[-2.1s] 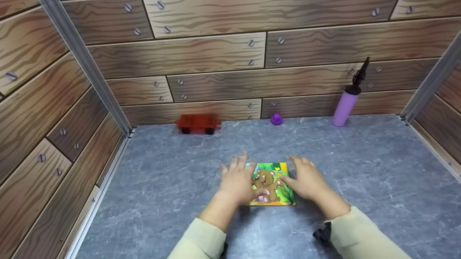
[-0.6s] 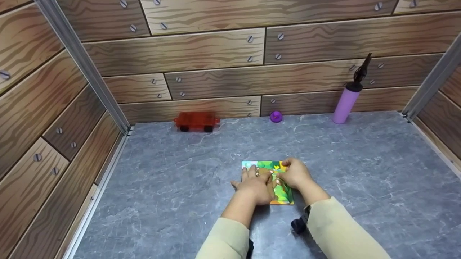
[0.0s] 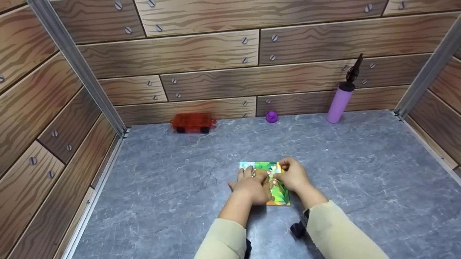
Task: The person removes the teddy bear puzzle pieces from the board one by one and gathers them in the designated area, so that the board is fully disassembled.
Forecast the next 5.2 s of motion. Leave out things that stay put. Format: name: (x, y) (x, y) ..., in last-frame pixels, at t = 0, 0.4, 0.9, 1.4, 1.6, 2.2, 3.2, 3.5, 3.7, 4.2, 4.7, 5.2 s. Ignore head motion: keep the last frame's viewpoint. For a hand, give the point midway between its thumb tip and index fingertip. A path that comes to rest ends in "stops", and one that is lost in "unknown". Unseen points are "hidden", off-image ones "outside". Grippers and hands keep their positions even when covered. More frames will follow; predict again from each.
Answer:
green puzzle piece with yellow flower: (274, 170) (274, 170) (275, 169) (283, 163) (289, 157) stops
left hand: (276, 183) (276, 182) (277, 182) (277, 184) (276, 185) (276, 185) (276, 184) (276, 185) (275, 185) (271, 185) (266, 184) (262, 184)
right hand: (283, 172) (283, 171) (286, 171) (294, 163) (299, 157) (300, 154) (298, 156) (301, 156) (301, 156) (280, 165) (273, 175) (273, 174)

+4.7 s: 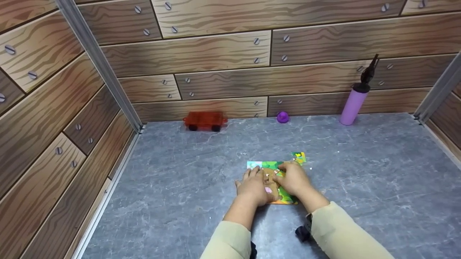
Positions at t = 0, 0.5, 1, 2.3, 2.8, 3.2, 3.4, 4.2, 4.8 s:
green and brown bear-ears puzzle piece: (269, 168) (269, 169) (269, 168) (292, 144) (310, 140) (320, 143) (321, 148) (321, 155) (321, 155)
right hand: (281, 175) (281, 174) (281, 175) (303, 147) (320, 142) (328, 144) (329, 148) (331, 156) (331, 155)

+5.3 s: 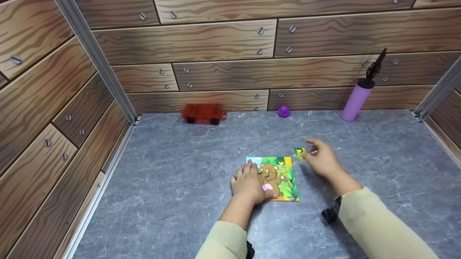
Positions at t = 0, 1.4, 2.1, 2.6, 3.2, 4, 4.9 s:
light blue and green puzzle piece: hidden (256, 166) (255, 167) (256, 166) (258, 166) (305, 143) (339, 145)
right hand: (308, 150) (267, 172) (266, 174) (267, 172) (273, 170) (316, 149) (348, 151)

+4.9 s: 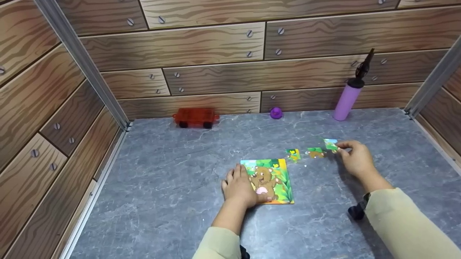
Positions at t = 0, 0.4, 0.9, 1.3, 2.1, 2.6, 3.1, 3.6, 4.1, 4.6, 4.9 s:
right hand: (341, 150) (346, 153) (346, 154) (347, 154) (323, 148) (290, 163) (283, 180) (285, 182) (286, 182) (288, 181) (288, 179)

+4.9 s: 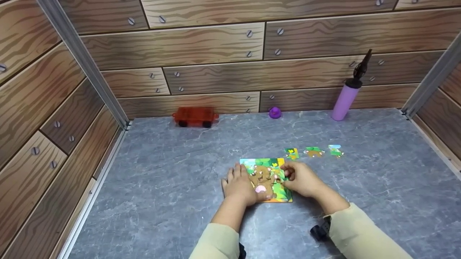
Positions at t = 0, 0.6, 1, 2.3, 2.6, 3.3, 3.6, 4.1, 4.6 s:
green and brown bear-paw puzzle piece: (278, 175) (292, 161) (313, 150) (356, 149) stops
right hand: (287, 177) (301, 162) (324, 151) (367, 151) unknown

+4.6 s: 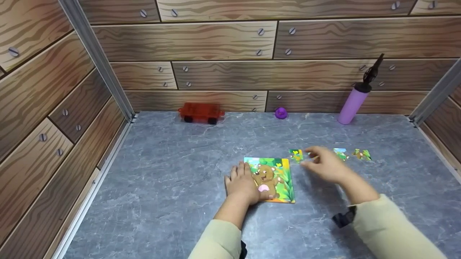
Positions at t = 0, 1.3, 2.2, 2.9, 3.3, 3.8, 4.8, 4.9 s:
brown bear-face puzzle piece: (266, 178) (267, 177) (271, 176) (294, 171) (301, 173) stops
right hand: (306, 159) (277, 181) (281, 178) (301, 175) (309, 177) (309, 179) (304, 176) (299, 174)

